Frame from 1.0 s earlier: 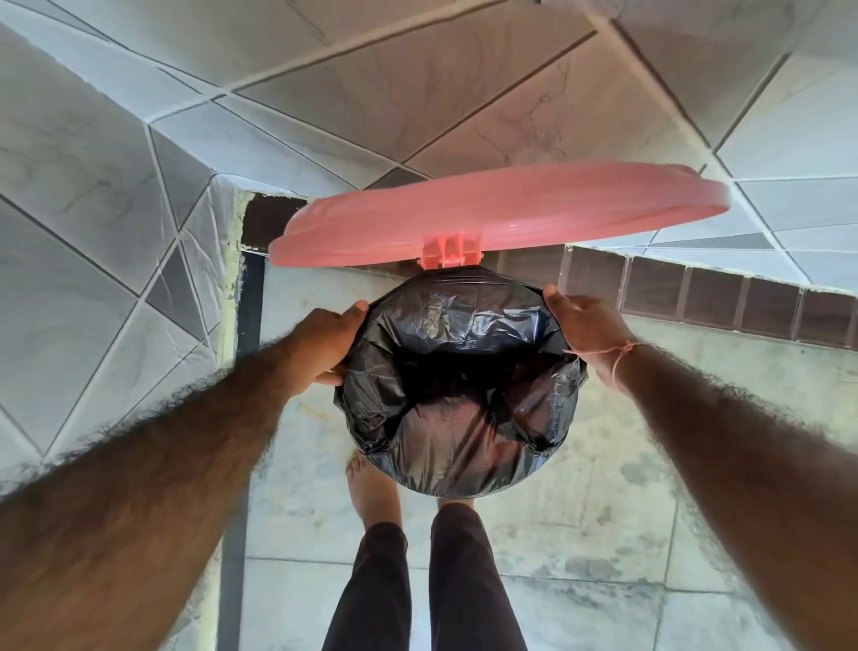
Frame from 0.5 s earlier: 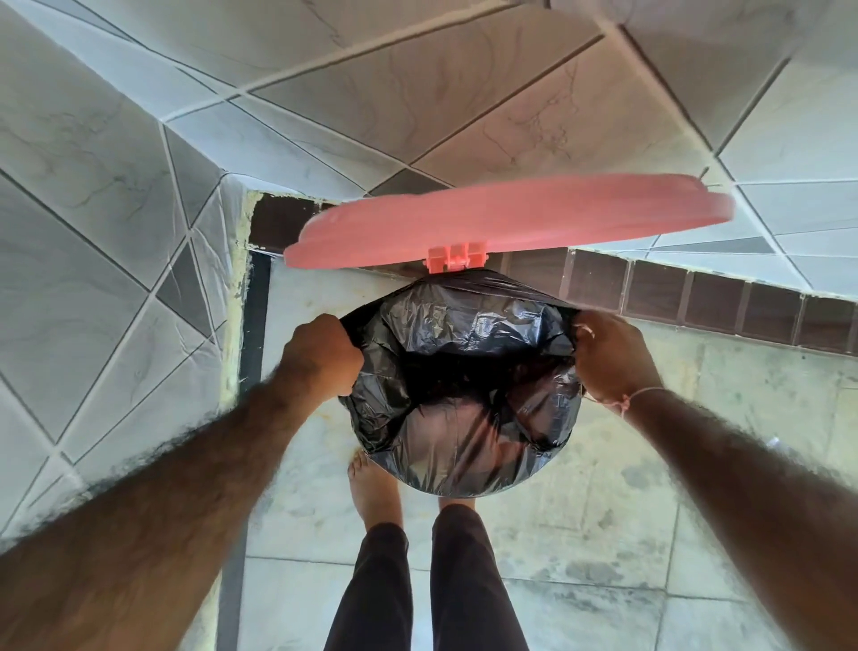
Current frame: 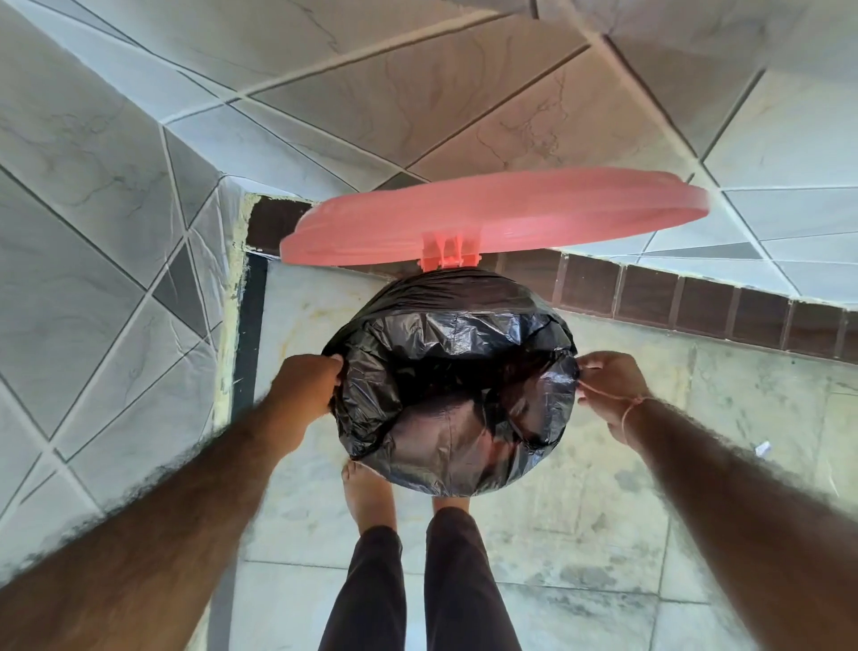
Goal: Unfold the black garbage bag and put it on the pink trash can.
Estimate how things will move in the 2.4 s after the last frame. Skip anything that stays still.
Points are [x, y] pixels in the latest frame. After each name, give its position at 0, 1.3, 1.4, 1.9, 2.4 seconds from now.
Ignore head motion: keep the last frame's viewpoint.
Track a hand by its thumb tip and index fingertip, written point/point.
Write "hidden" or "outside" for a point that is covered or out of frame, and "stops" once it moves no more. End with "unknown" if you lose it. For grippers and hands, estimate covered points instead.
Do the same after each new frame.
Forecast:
black garbage bag: [454, 381] [460, 385] [459, 384] [458, 387] [457, 418]
pink trash can lid: [493, 215] [493, 215] [493, 215] [493, 215] [483, 312]
left hand: [338, 358]/[347, 367] [360, 343]/[364, 345] [400, 352]/[393, 325] [370, 295]/[373, 318] [273, 259]/[302, 288]
right hand: [566, 371]/[564, 370] [567, 340]/[565, 334] [527, 329]/[540, 301] [557, 278]/[543, 287] [671, 246]/[631, 274]

